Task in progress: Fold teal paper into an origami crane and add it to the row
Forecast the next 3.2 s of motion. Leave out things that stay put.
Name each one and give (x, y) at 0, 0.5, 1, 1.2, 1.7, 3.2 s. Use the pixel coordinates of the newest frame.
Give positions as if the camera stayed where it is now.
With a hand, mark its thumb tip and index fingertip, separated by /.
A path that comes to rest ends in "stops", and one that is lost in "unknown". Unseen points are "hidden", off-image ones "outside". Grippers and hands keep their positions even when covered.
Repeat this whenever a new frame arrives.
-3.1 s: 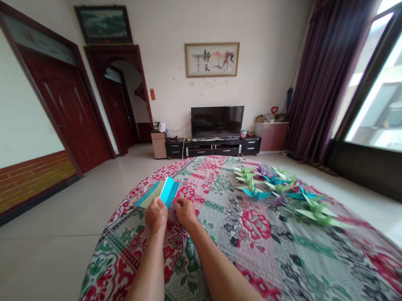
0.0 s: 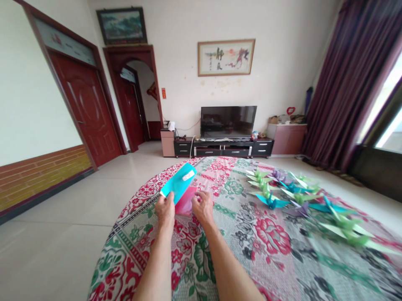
stack of green and teal paper: (178, 182) (194, 192) (194, 191) (195, 192) (202, 198) (192, 200)
red paper packet in clear plastic: (187, 201) (170, 199) stops
left hand: (170, 192)/(171, 193) (191, 204)/(190, 202) (195, 200)/(196, 202) (196, 200)/(197, 201) (207, 205)/(206, 208) (199, 214)/(203, 197)
right hand: (196, 197)/(194, 193) (202, 188)/(200, 192) (206, 191)/(207, 189) (207, 196)/(215, 189) (217, 203)/(212, 204) (214, 205)/(214, 202)

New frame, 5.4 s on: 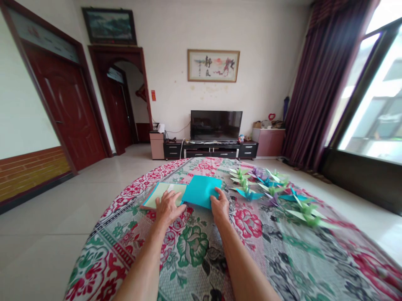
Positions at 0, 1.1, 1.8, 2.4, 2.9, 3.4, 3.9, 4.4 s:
teal paper sheet: (202, 191) (218, 208) (217, 208) (217, 208) (217, 209) (217, 208) stops
left hand: (182, 203)/(181, 193) (206, 204)/(206, 201) (205, 203)/(202, 207) (206, 204)/(206, 201) (208, 206)/(208, 204) (208, 204)/(206, 207) (203, 202)/(204, 204) (204, 202)/(203, 202)
right hand: (212, 196)/(215, 188) (232, 209)/(226, 208) (231, 207)/(228, 208) (232, 208)/(228, 202) (228, 209)/(226, 204) (228, 209)/(226, 204) (232, 206)/(228, 209) (231, 206)/(228, 210)

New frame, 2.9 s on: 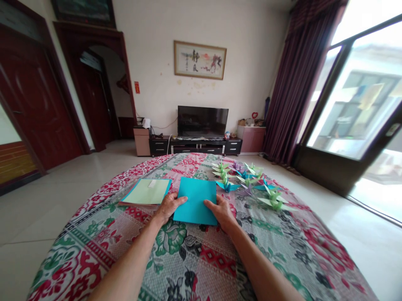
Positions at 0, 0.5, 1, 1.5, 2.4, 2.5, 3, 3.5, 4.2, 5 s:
teal paper sheet: (196, 201) (196, 200) (195, 198) (195, 198) (198, 193) (199, 193) (192, 187) (195, 191) (195, 190) (199, 199)
left hand: (187, 198)/(188, 196) (187, 196)/(186, 200) (183, 194)/(184, 197) (184, 194)/(183, 195) (184, 197)/(181, 183) (186, 201)/(188, 189) (184, 192)/(182, 197) (186, 194)/(183, 198) (186, 195)/(184, 194) unknown
right hand: (206, 200)/(205, 195) (206, 200)/(205, 196) (209, 197)/(207, 200) (209, 197)/(207, 200) (213, 195)/(209, 196) (213, 195)/(209, 195) (218, 190)/(214, 188) (215, 193)/(209, 196) (210, 197)/(211, 193) (213, 195)/(207, 196)

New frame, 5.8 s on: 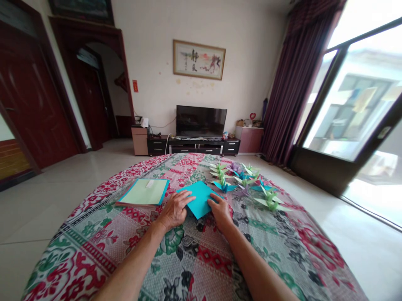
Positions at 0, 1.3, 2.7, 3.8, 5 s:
teal paper sheet: (199, 199) (195, 201) (201, 209) (198, 208) (198, 211)
left hand: (182, 208)/(196, 198) (186, 201)/(191, 190) (191, 204)/(197, 198) (194, 199)/(189, 206) (196, 199)/(197, 200)
right hand: (209, 199)/(209, 194) (203, 205)/(203, 194) unknown

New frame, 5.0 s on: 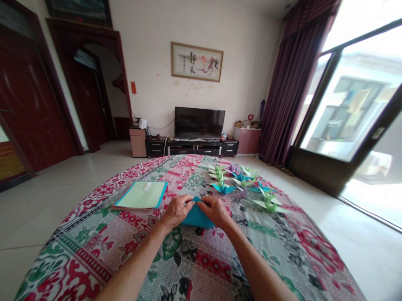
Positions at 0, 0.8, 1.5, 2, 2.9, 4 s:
teal paper sheet: (196, 214) (196, 214) (191, 201) stops
left hand: (194, 202)/(195, 203) (194, 201)/(195, 205) (180, 191)/(181, 193) stops
right hand: (199, 203)/(204, 211) (199, 203)/(205, 212) (201, 206)/(201, 198) (203, 200)/(205, 192) (205, 198)/(208, 194) (205, 198)/(205, 198)

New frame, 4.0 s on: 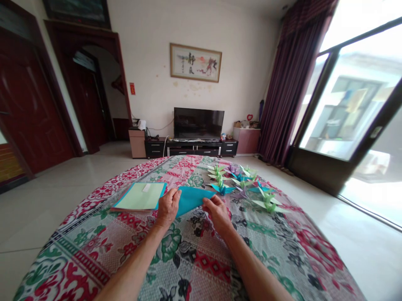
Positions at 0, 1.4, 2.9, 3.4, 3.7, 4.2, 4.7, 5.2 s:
teal paper sheet: (191, 200) (189, 200) (199, 196) (196, 198) (196, 198) (196, 198) (196, 199) (199, 204)
left hand: (180, 191)/(180, 196) (179, 191)/(179, 196) (189, 198)/(185, 192) (192, 196)/(190, 198) (188, 194)/(186, 198) (181, 192)/(179, 196) (177, 191)/(176, 193) (174, 199)/(176, 206)
right hand: (205, 198)/(205, 199) (215, 195)/(211, 200) (210, 194)/(208, 193) (208, 196)/(205, 197) (208, 196)/(206, 196) (209, 196)/(207, 196) (210, 196)/(207, 196) (210, 200)/(207, 202)

